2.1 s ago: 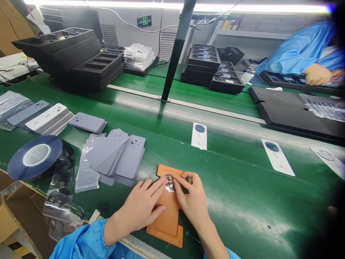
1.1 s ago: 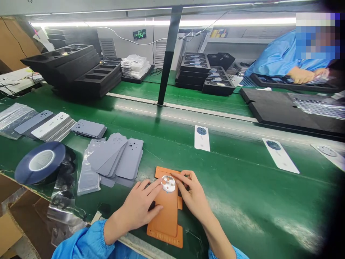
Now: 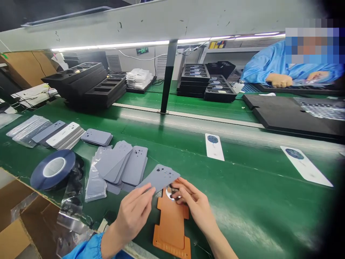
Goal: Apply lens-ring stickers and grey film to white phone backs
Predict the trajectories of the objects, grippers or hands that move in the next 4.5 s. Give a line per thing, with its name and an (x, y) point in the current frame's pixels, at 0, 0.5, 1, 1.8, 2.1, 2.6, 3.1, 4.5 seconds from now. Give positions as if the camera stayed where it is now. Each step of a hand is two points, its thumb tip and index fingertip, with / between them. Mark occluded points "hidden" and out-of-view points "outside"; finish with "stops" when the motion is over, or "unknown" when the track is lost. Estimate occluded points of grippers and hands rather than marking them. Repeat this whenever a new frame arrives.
phone back, white with grey inner side: (158, 180) (173, 195) (174, 209) (169, 206) (169, 209) (145, 203) (158, 164) (201, 143)
phone back, white with grey inner side: hidden (160, 179) (149, 179) stops
round black lens-ring sticker: (172, 193) hidden hidden hidden hidden (150, 185) (158, 150) (178, 132)
clear backing strip of lens-ring stickers: (73, 196) (73, 196) (73, 196) (73, 196) (73, 196) (73, 196) (73, 196) (85, 189)
left hand: (146, 196)/(156, 187) (168, 228)/(166, 196) (168, 248)/(161, 196) (163, 244)/(170, 234) (160, 246)/(169, 232) (146, 209)/(151, 197) (127, 198)/(129, 185) (97, 199)/(96, 190)
right hand: (180, 185)/(175, 178) (181, 185)/(182, 173) (185, 196)/(180, 181) (168, 208)/(163, 188) (178, 207)/(176, 194) (171, 222)/(167, 208) (167, 167)/(172, 158) (92, 210)/(86, 207)

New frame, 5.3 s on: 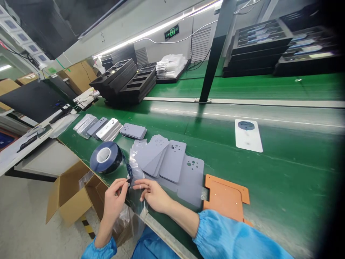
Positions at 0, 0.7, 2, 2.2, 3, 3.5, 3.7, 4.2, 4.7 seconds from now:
phone back, white with grey inner side: (191, 181) (191, 181) (191, 181) (191, 181) (191, 188) (182, 210) (180, 210) (192, 179) (194, 175)
round black lens-ring sticker: (129, 181) (191, 201) (226, 200) stops
clear backing strip of lens-ring stickers: (129, 175) (117, 175) stops
left hand: (129, 182)/(129, 184) (182, 201)/(186, 202) (220, 223)/(223, 203) (217, 222)/(222, 203) (191, 229)/(198, 205) (172, 245)/(183, 246) (175, 251)/(184, 243) (195, 213)/(204, 196) (197, 209)/(203, 192)
right hand: (147, 199)/(134, 184) (200, 200)/(195, 196) (239, 202)/(229, 194) (244, 204)/(230, 195) (249, 201)/(237, 195) (248, 200)/(237, 196) (249, 200)/(238, 196) (252, 199)/(240, 196) (199, 159)/(198, 156)

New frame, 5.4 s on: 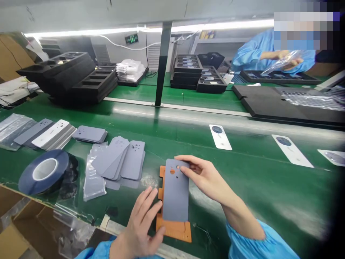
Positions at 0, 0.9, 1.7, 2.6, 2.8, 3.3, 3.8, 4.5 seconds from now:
phone back, white with grey inner side: (176, 190) (171, 197) (169, 198) (158, 145) (169, 130) (169, 131) (180, 132) (180, 132)
round black lens-ring sticker: hidden hidden hidden (156, 133) (167, 121) (168, 125) (178, 126) (178, 126)
clear backing strip of lens-ring stickers: (67, 189) (67, 189) (67, 189) (67, 189) (67, 189) (66, 190) (83, 192) (90, 182)
left hand: (159, 223)/(161, 201) (165, 232)/(173, 216) (171, 237)/(173, 211) (129, 194)/(132, 179) (103, 193)/(109, 186) (52, 199)/(57, 193) (81, 194)/(85, 186) (54, 190)/(62, 187)
right hand: (180, 166)/(174, 159) (177, 190)/(171, 173) (176, 208)/(177, 189) (167, 151)/(170, 145) (176, 134)/(177, 131) (170, 137)/(172, 135) (110, 195)/(109, 192) (104, 203)/(98, 202)

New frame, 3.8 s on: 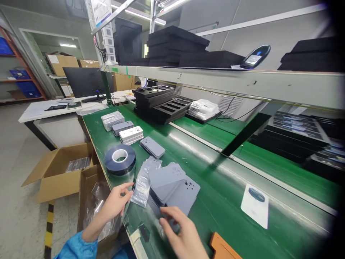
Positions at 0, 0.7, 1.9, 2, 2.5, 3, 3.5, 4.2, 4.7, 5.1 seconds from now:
round black lens-ring sticker: hidden (146, 208) (193, 241) (215, 257) outside outside outside outside outside outside
clear backing strip of lens-ring stickers: (131, 189) (143, 187) (127, 182) stops
left hand: (135, 191)/(135, 185) (122, 173)/(122, 174) (188, 242)/(190, 235) outside/(204, 250) outside outside outside outside outside outside
right hand: (161, 217)/(158, 212) (149, 218)/(143, 211) (203, 240)/(197, 237) (223, 254)/(218, 249) outside outside outside outside outside outside

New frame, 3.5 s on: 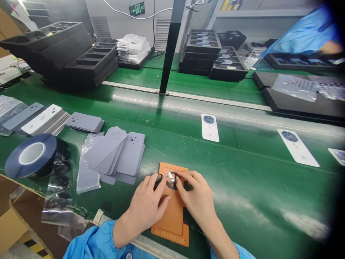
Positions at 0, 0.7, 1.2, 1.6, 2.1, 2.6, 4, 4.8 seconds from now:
phone back, white with grey inner side: (130, 153) (130, 153) (130, 153) (130, 153) (130, 153) (130, 153) (181, 200) (175, 202)
round black lens-ring sticker: (172, 181) (174, 181) (174, 182) (177, 182) (178, 185) (177, 185) hidden hidden
left hand: (166, 196)/(167, 178) (165, 196)/(167, 179) (165, 196)/(164, 184) (163, 196)/(168, 178) (163, 196)/(168, 178) (162, 197)/(167, 179) outside/(182, 224) (163, 232)/(171, 217)
right hand: (180, 178)/(176, 174) (179, 179)/(174, 175) (180, 179)/(174, 174) (182, 180)/(174, 175) (182, 177)/(174, 174) (181, 173)/(178, 173) (188, 181)/(186, 165) (169, 193)/(167, 176)

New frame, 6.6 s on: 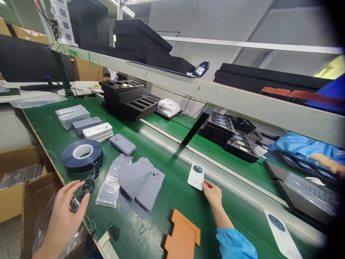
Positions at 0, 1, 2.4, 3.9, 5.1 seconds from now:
phone back, white with grey inner side: (186, 206) (206, 185) stops
phone back, white with grey inner side: (150, 189) (150, 189) (150, 189) (150, 189) (183, 220)
round black lens-ring sticker: (186, 191) (206, 177) stops
round black lens-ring sticker: hidden (120, 214) (187, 235) stops
clear backing strip of lens-ring stickers: (88, 186) (112, 192) stops
left hand: (88, 194)/(84, 184) (119, 219)/(126, 220) (167, 243)/(173, 228) (171, 252)/(180, 231) (164, 237)/(181, 234)

